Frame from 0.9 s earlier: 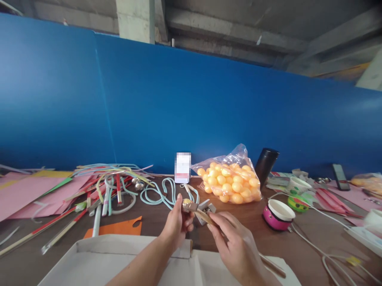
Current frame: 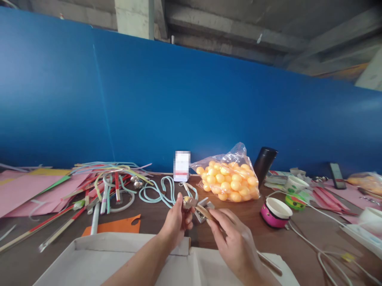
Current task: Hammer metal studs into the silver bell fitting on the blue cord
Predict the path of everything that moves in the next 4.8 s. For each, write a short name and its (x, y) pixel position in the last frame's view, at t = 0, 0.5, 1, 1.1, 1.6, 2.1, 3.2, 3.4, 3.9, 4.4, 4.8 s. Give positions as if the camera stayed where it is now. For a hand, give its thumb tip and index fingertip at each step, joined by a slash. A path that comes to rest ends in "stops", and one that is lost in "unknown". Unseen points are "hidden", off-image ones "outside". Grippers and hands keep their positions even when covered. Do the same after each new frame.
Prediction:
small hammer with wooden handle: (209, 216) (218, 206) (246, 222) (244, 222) (265, 251) stops
orange ball covered with silver studs: (187, 203) (186, 203) (186, 204) (186, 204) (189, 206) (189, 206) (193, 205) stops
left hand: (180, 192)/(191, 202) (178, 193)/(189, 204) (182, 194)/(192, 203) (182, 194)/(192, 203) (184, 195)/(194, 205) (185, 196)/(194, 205) (190, 199)/(197, 195) (189, 199)/(196, 193) (189, 201)/(194, 191) (195, 204)/(197, 193) (193, 203)/(195, 193)
right hand: (214, 222)/(208, 210) (224, 214)/(220, 202) (250, 224)/(243, 220) (248, 226)/(242, 221) (221, 210)/(216, 208) (208, 212)/(206, 213) (208, 207)/(208, 211) (207, 209)/(204, 208) (206, 212)/(206, 212) (206, 211)/(203, 209) (209, 207)/(207, 208)

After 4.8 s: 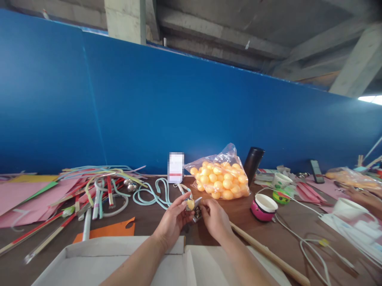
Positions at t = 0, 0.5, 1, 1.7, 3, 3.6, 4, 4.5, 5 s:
left hand: (187, 202)/(189, 193) (188, 202)/(190, 194) (188, 202)/(190, 194) (188, 202)/(191, 195) (188, 203)/(191, 196) (188, 203)/(191, 196) (188, 202)/(192, 196) (191, 204)/(194, 197) (195, 209)/(196, 196)

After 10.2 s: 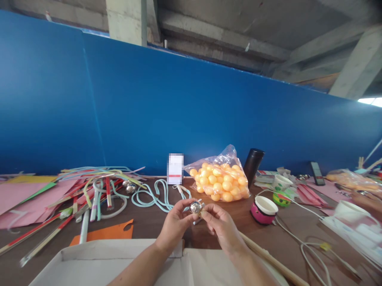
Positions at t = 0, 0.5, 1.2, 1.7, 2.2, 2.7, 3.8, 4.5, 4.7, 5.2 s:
small hammer with wooden handle: (253, 244) (253, 244) (253, 244) (253, 244) (231, 228) (230, 201) (218, 210) (217, 212) stops
orange ball covered with silver studs: (196, 208) (196, 209) (196, 210) (196, 209) (189, 204) stops
left hand: (199, 214)/(196, 202) (200, 216)/(197, 203) (199, 216)/(197, 203) (197, 214)/(196, 203) (187, 205)/(189, 198) stops
right hand: (203, 211)/(204, 216) (203, 210)/(205, 215) (201, 208)/(205, 215) (203, 207)/(204, 216) (233, 233)/(234, 227) (229, 205)/(230, 209) (217, 214)/(212, 205) (216, 214)/(212, 205) stops

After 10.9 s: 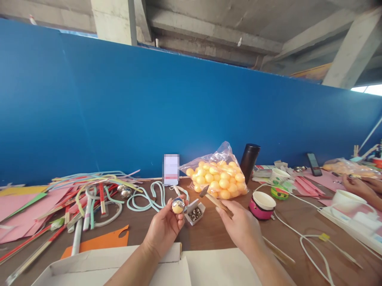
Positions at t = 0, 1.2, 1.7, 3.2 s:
small hammer with wooden handle: (223, 208) (236, 218) (258, 241) (258, 241)
orange ball covered with silver studs: (178, 206) (172, 213) (174, 213) (180, 211)
left hand: (174, 201)/(182, 196) (172, 200)/(183, 207) (174, 202)/(184, 208) (177, 200)/(186, 203)
right hand: (223, 208)/(220, 201) (238, 217)/(232, 208) (211, 211)/(204, 208) (198, 206)/(199, 211)

